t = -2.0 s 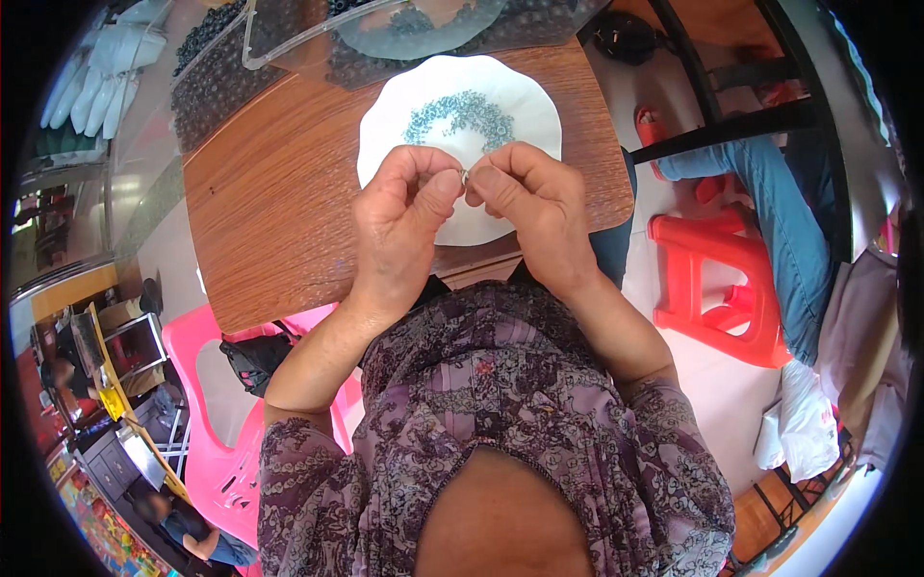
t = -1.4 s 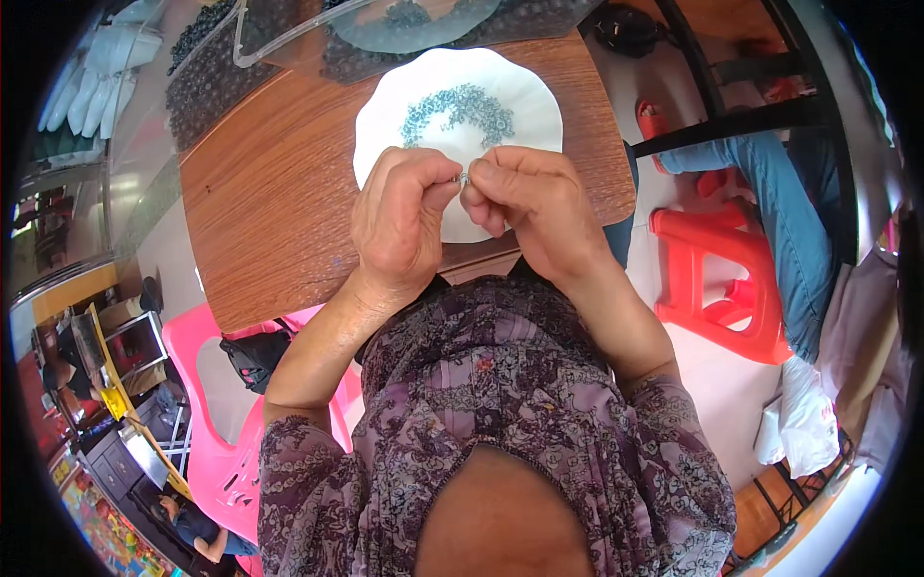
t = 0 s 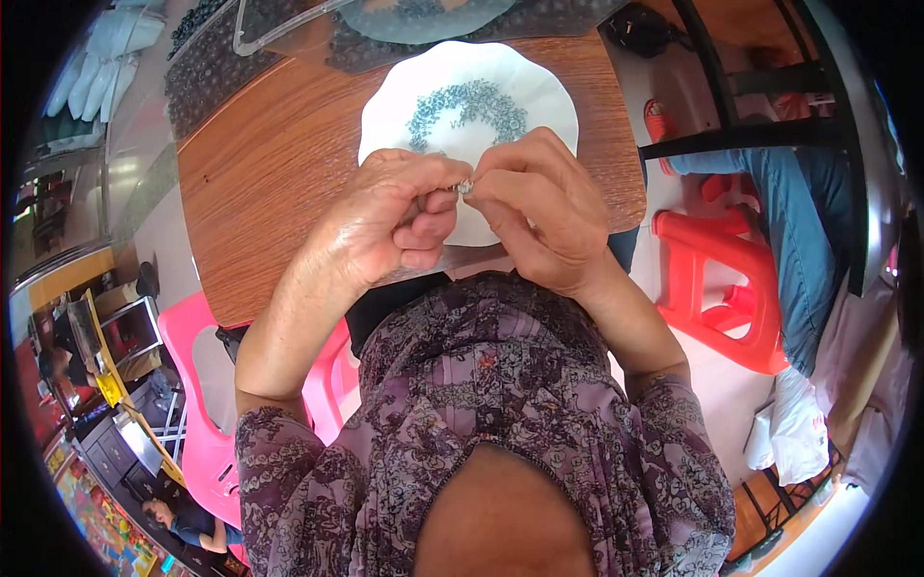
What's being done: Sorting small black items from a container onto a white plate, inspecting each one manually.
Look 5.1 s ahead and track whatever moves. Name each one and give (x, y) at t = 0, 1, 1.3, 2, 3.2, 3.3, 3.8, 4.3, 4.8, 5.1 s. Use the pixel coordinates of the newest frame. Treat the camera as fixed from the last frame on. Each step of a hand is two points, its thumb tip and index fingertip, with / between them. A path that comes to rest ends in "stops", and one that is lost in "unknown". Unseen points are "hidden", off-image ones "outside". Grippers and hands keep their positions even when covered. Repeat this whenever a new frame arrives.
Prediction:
black oval cord-lock shell: hidden hidden hidden hidden outside (395, 52) (439, 143) (439, 126) (472, 145) (480, 157)
small black plunger: hidden hidden hidden hidden hidden (414, 61) (458, 149) (452, 166) hidden hidden
small metal spring: (466, 188) (506, 155) (517, 146) (511, 144) (501, 159) (492, 149) stops
left hand: (463, 164)/(427, 196) (458, 201)/(449, 175) outside (391, 11)/(386, 5) outside (404, 65)/(424, 27) (441, 155)/(452, 123) (425, 120)/(448, 125) (454, 144)/(478, 132) (463, 156)/(484, 141)
right hand: (482, 198)/(485, 183) (519, 166)/(518, 152) (535, 153)/(533, 137) (522, 149)/(527, 129) (515, 168)/(518, 156) (504, 165)/(504, 146) (470, 167)/(464, 131) (468, 172)/(465, 147) (509, 163)/(508, 141) (504, 167)/(503, 146)

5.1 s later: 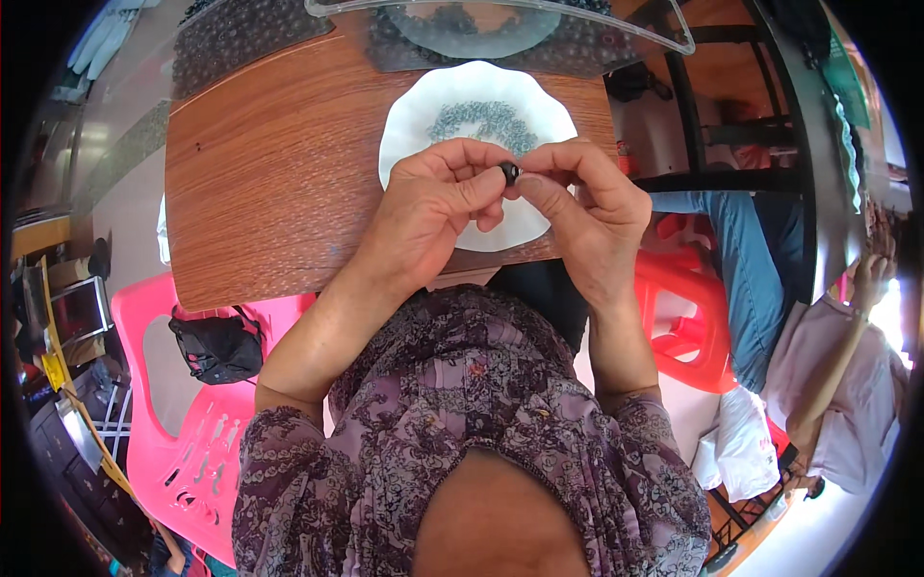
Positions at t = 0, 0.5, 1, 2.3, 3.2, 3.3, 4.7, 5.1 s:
black oval cord-lock shell: (508, 172) (507, 168) (504, 139) (513, 179) (523, 192) (523, 192) (554, 209) (554, 220)
small black plunger: hidden hidden hidden (540, 187) (538, 198) (538, 198) (566, 214) (563, 223)
left hand: (497, 168)/(512, 158) (493, 160)/(513, 158) (484, 133)/(503, 139) (502, 177)/(518, 169) (512, 191)/(525, 180) (512, 192)/(525, 181) (544, 205)/(548, 202) (546, 214)/(547, 214)
right hand: (528, 184)/(530, 165) (529, 180)/(528, 162) (498, 191)/(489, 169) (553, 190)/(548, 167) (544, 205)/(552, 181) (543, 206)/(552, 182) (567, 226)/(552, 177) (561, 231)/(548, 200)

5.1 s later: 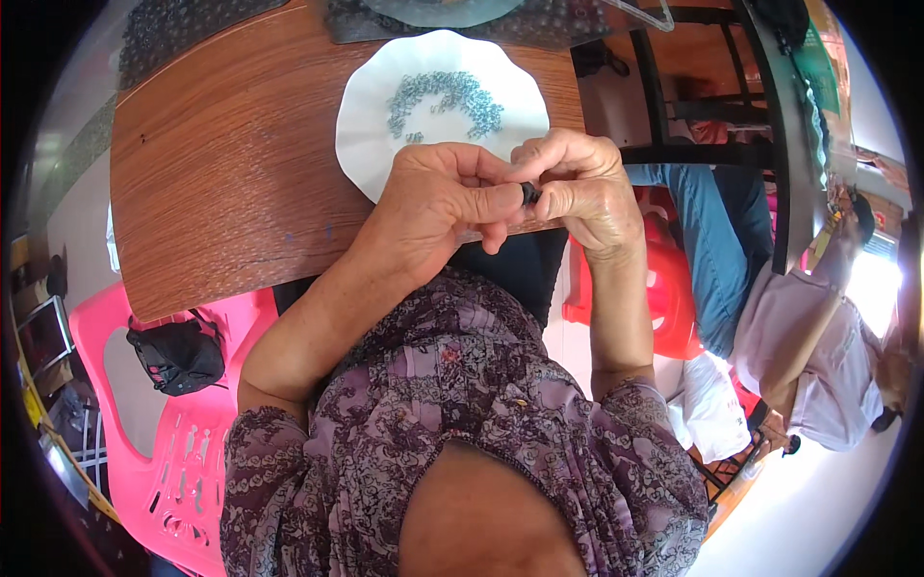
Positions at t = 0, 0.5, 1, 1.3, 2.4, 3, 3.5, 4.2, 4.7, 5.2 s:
black oval cord-lock shell: (527, 193) (531, 200) (520, 203) (403, 146) hidden hidden hidden hidden hidden hidden
black oval cord-lock shell: hidden hidden hidden hidden hidden hidden outside (486, 117) (476, 131) (476, 139)
small metal spring: hidden hidden hidden (446, 159) hidden hidden (499, 139) (546, 158) (534, 159) (518, 156)
left hand: (519, 188)/(518, 187) (521, 197)/(523, 187) (509, 202)/(515, 192) (392, 154)/(392, 126) outside outside outside (467, 106)/(496, 106) (464, 125)/(486, 116) (465, 137)/(487, 131)
right hand: (536, 205)/(520, 173) (548, 209)/(534, 184) (534, 223)/(521, 186) (496, 189)/(489, 152) (475, 167)/(473, 150) (479, 158)/(482, 141) (496, 159)/(500, 142) (531, 169)/(542, 143) (527, 167)/(538, 142) (522, 166)/(530, 142)

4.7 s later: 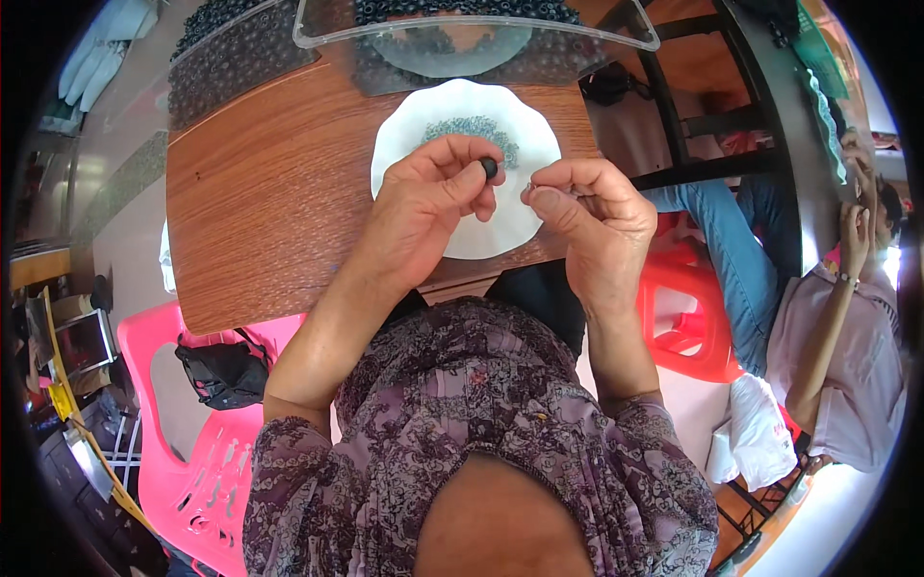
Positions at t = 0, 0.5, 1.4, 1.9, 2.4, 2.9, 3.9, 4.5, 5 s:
black oval cord-lock shell: (488, 167) (490, 175) (500, 201) (499, 258) (486, 182) (490, 184) (503, 198) (516, 208) (524, 226)
small black plunger: hidden hidden hidden hidden hidden (431, 19) (525, 195) (528, 211) (537, 229)
left hand: (476, 163)/(497, 153) (480, 173)/(500, 167) (491, 203)/(505, 191) (492, 251)/(507, 246) (471, 178)/(489, 179) (480, 180)/(495, 185) (489, 196)/(506, 189) (501, 206)/(517, 199) (517, 230)/(523, 214)
right hand: (535, 196)/(542, 173) (533, 196)/(538, 174) (509, 216)/(522, 198) (507, 266)/(520, 244) outside (445, 15)/(436, 14) (533, 201)/(534, 175) (532, 216)/(538, 196) (538, 229)/(536, 200)

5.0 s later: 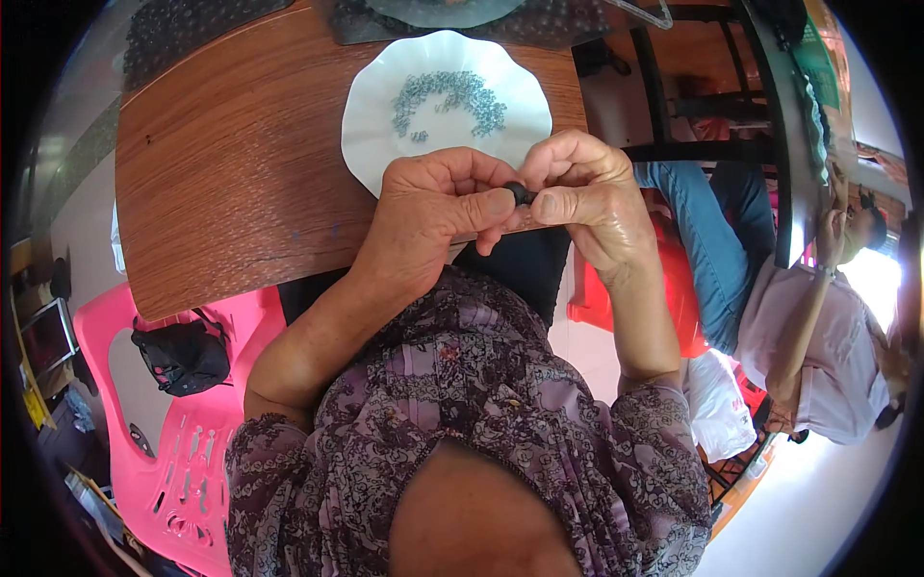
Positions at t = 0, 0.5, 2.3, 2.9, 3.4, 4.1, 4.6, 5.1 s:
right hand: (531, 197)/(530, 166) (522, 213)/(512, 189) (449, 145)/(435, 124) (486, 145)/(477, 118) (462, 181)/(453, 169) (472, 156)/(464, 130) (486, 161)/(488, 138) (511, 159)/(515, 140)

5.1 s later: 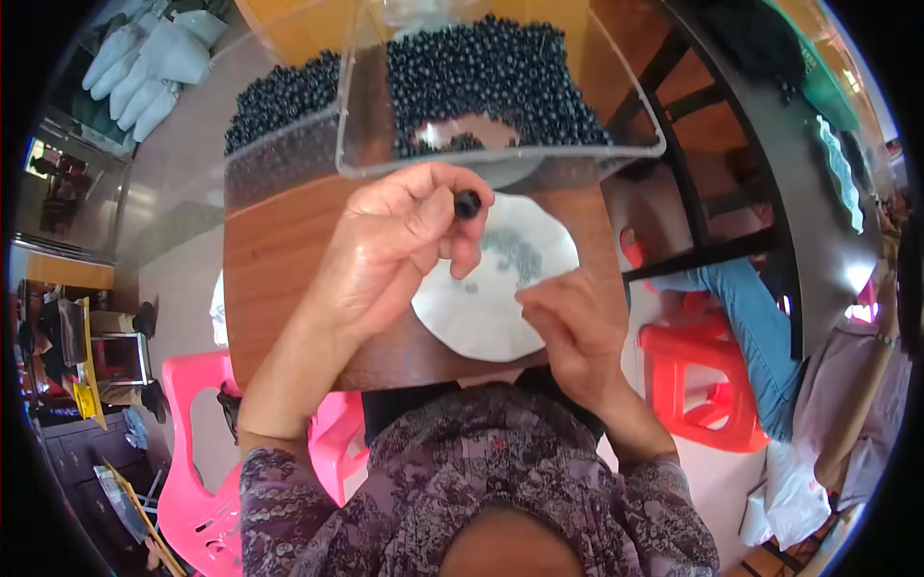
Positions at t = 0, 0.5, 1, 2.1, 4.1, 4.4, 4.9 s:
black oval cord-lock shell: (466, 203) (500, 291) (510, 304) (516, 289) (529, 318) (532, 325) (539, 336)
small black plunger: hidden hidden hidden hidden (540, 321) (543, 328) (549, 339)
left hand: (452, 183)/(477, 192) (488, 277)/(514, 281) (498, 296)/(509, 291) (503, 281)/(521, 284) (521, 323)/(530, 307) (527, 331)/(535, 316) (532, 332)/(542, 322)
right hand: (533, 309)/(531, 297) (523, 315)/(529, 298) (513, 316)/(525, 298) (497, 95)/(486, 90) (542, 330)/(548, 309) (546, 329)/(554, 316) (549, 347)/(532, 313)

